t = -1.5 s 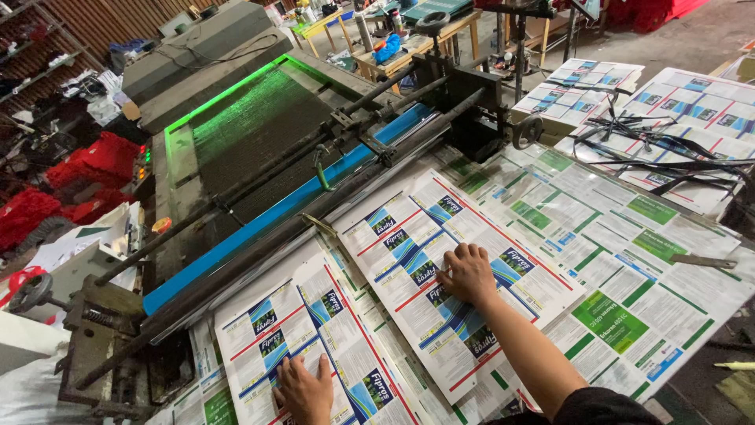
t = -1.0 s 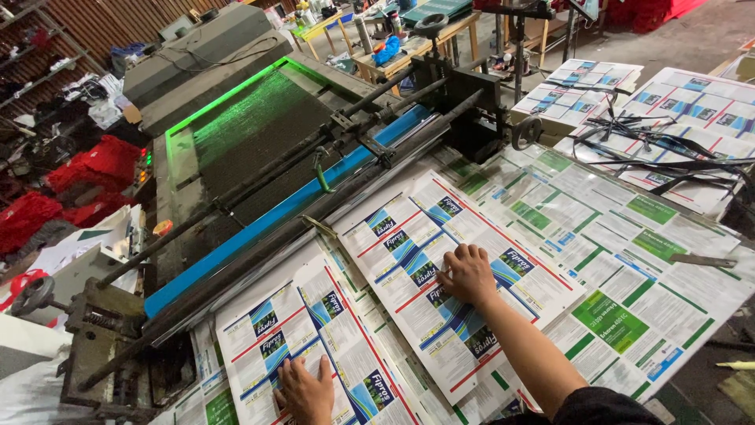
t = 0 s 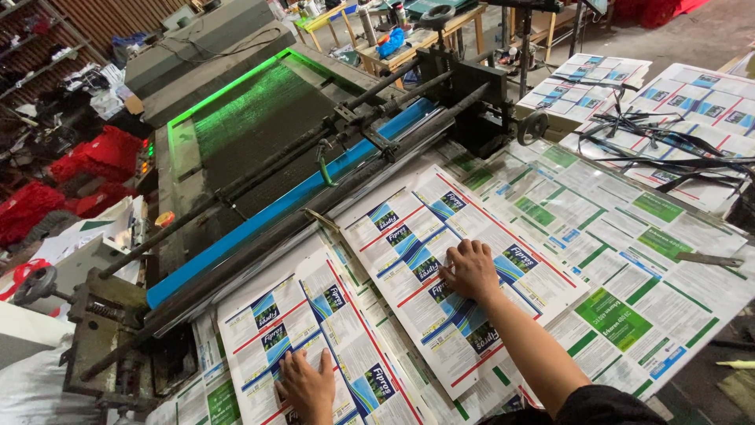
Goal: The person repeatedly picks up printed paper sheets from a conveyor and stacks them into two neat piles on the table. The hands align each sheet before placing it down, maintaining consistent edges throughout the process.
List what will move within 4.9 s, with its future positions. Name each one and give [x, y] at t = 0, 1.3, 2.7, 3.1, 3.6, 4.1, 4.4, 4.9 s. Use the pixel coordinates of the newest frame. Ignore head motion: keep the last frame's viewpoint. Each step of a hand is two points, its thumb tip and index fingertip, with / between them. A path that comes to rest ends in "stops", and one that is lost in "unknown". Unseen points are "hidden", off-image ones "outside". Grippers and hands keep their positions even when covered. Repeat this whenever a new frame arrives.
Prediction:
left hand: [327, 350]/[301, 352] [326, 350]/[302, 353] [328, 352]/[303, 355] [327, 352]/[302, 354] [328, 352]/[302, 355] [322, 359]/[301, 358] [325, 363]/[305, 359] outside
right hand: [441, 270]/[452, 259] [440, 269]/[451, 259] [441, 270]/[451, 258] [441, 270]/[452, 260] [442, 269]/[452, 260] [439, 274]/[447, 261] [444, 283]/[453, 272] [496, 385]/[480, 352]

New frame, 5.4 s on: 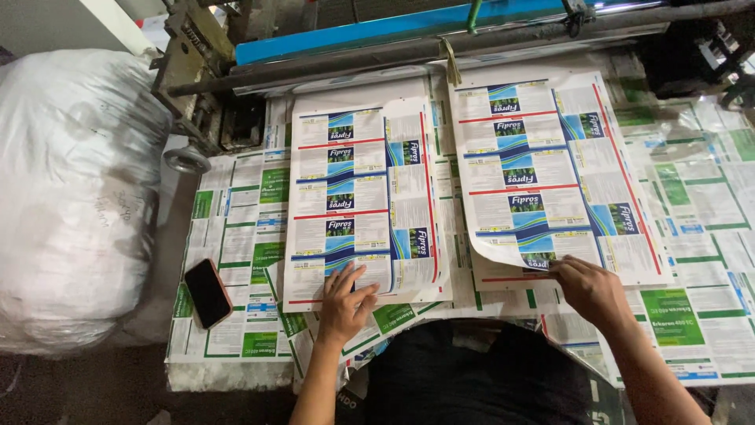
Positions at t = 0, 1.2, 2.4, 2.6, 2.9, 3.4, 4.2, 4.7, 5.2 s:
printed Fipros sheet: [554, 177] [560, 166] [560, 119] outside stops
printed Fipros sheet: [360, 207] [370, 194] [366, 204] [362, 198] [373, 219] [365, 204] [368, 189] [366, 175] [360, 162]
left hand: [378, 296]/[378, 287] [379, 296]/[376, 287] [365, 283]/[367, 279] [360, 264]/[358, 271] [366, 301]/[373, 298] [359, 280]/[368, 274] [361, 265]/[374, 262] [360, 244]/[374, 240] [368, 220]/[374, 213]
right hand: [553, 274]/[551, 269] [569, 274]/[544, 260] [549, 220]/[539, 201] stops

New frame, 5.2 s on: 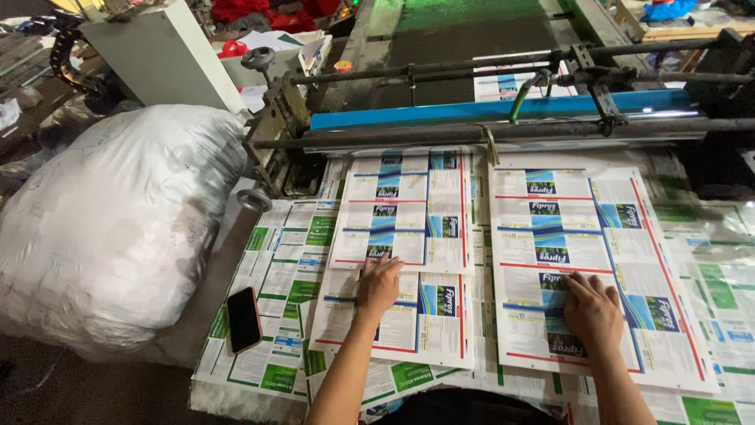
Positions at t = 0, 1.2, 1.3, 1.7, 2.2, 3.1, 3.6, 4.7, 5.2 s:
printed Fipros sheet: [401, 213] [439, 94] stops
printed Fipros sheet: [584, 266] [579, 257] [580, 251] [586, 242] [605, 233] [602, 208] [555, 88] stops
printed Fipros sheet: [407, 313] [407, 313] [407, 313] [407, 313] [407, 313] [407, 313] [416, 246] [422, 225] [428, 221]
left hand: [398, 269]/[405, 264] [402, 350]/[400, 338] [399, 345]/[400, 337] [402, 350]/[399, 334] [403, 351]/[399, 334] [402, 352]/[396, 336] [388, 311]/[388, 318] [387, 303]/[401, 298] [388, 294]/[400, 291]
right hand: [572, 291]/[568, 276] [586, 361]/[565, 352] [585, 349]/[576, 347] [593, 387]/[566, 359] [580, 356]/[561, 333] [560, 293]/[553, 265] [562, 288]/[564, 277] stops

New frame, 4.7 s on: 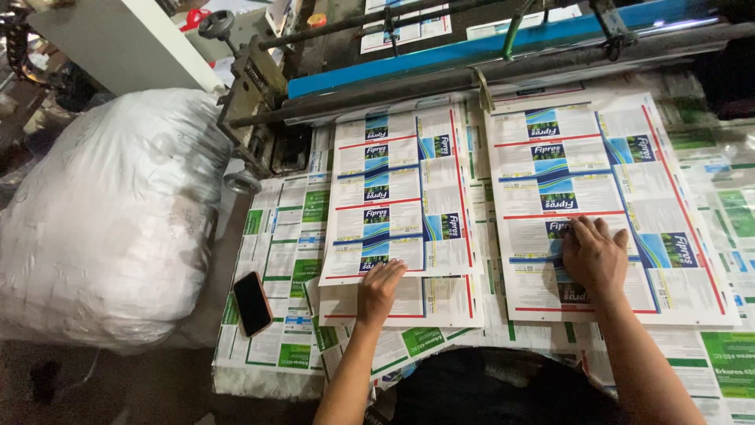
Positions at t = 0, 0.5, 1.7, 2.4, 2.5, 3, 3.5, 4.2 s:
printed Fipros sheet: [399, 195] [401, 190] [395, 16] stops
printed Fipros sheet: [596, 210] [596, 210] [596, 210] [590, 190] [601, 194] [594, 201] [591, 176] [579, 146]
printed Fipros sheet: [413, 301] [413, 301] [413, 301] [413, 301] [413, 301] [413, 301] [413, 301] [405, 234]
left hand: [390, 272]/[404, 265] [391, 262]/[402, 258] [419, 322]/[407, 285] [417, 323]/[409, 296] [415, 318]/[410, 297] [409, 311]/[406, 302] [413, 321]/[409, 307] [403, 309]/[405, 311]
right hand: [566, 234]/[575, 221] [568, 235]/[576, 222] [574, 303]/[572, 265] [598, 287]/[591, 283] [610, 282]/[602, 274] [594, 303]/[573, 281] [577, 275]/[562, 250] [571, 241]/[563, 213]

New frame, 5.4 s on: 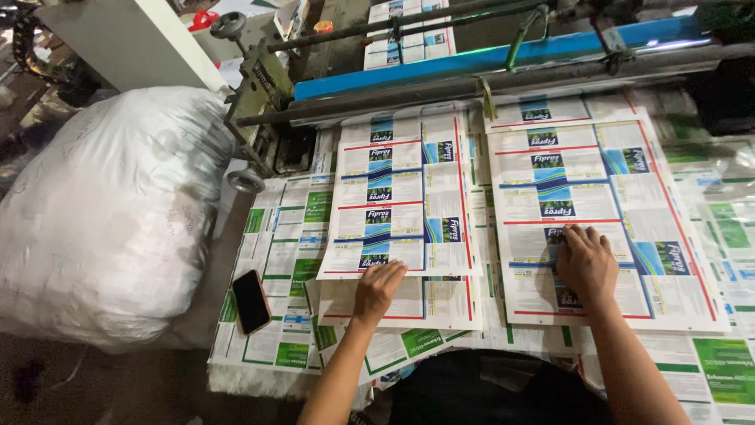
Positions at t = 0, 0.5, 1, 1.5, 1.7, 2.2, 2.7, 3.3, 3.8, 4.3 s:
printed Fipros sheet: [401, 195] [399, 183] [455, 17] stops
printed Fipros sheet: [596, 222] [596, 222] [596, 222] [589, 221] [585, 209] [591, 206] [585, 188] [588, 161] [528, 20] [528, 20]
printed Fipros sheet: [413, 303] [413, 303] [413, 303] [413, 303] [413, 303] [413, 303] [413, 303] [413, 303] [426, 229] [417, 216]
left hand: [396, 270]/[405, 266] [394, 241]/[406, 235] [409, 281]/[408, 272] [412, 331]/[403, 311] [407, 324]/[404, 309] [409, 322]/[403, 305] [410, 324]/[402, 306] [411, 327]/[403, 310] [406, 318]/[404, 307] [375, 278]/[383, 274]
right hand: [565, 240]/[568, 227] [562, 244]/[565, 231] [555, 301]/[558, 271] [574, 320]/[559, 297] [599, 288]/[589, 286] [587, 324]/[565, 297] [570, 285]/[558, 264] [565, 258]/[554, 233] [567, 256]/[562, 235] [565, 253]/[563, 238]

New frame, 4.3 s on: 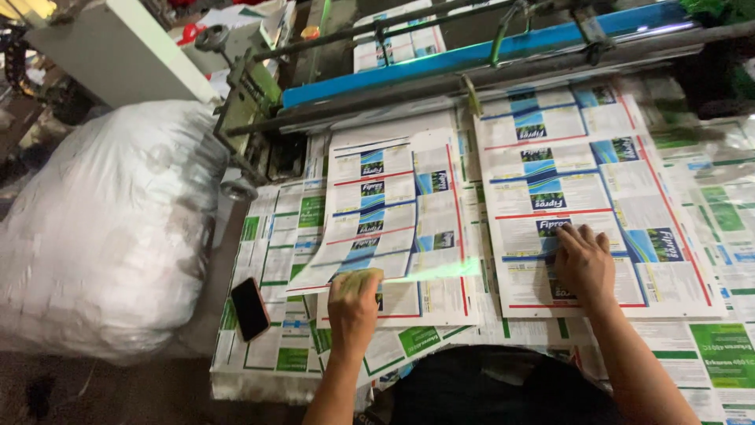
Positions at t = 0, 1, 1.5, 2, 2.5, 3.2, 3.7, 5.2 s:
printed Fipros sheet: [383, 218] [389, 193] [393, 174] [390, 46] stops
printed Fipros sheet: [592, 227] [592, 227] [592, 227] [592, 227] [573, 207] [565, 200] [577, 180] [557, 129]
printed Fipros sheet: [413, 301] [413, 301] [413, 301] [413, 301] [413, 301] [413, 301] [413, 301] [385, 214]
left hand: [371, 280]/[378, 275] [386, 259]/[399, 252] [392, 239]/[401, 235] [404, 317]/[399, 294] [409, 327]/[399, 302] [400, 314]/[400, 300] [399, 315]/[400, 301] [387, 287]/[385, 291]
right hand: [561, 244]/[559, 229] [560, 241]/[561, 228] [561, 242]/[561, 229] [557, 297]/[557, 261] [574, 318]/[564, 296] [597, 312]/[566, 297] [585, 284]/[562, 265] [574, 232]/[573, 217]

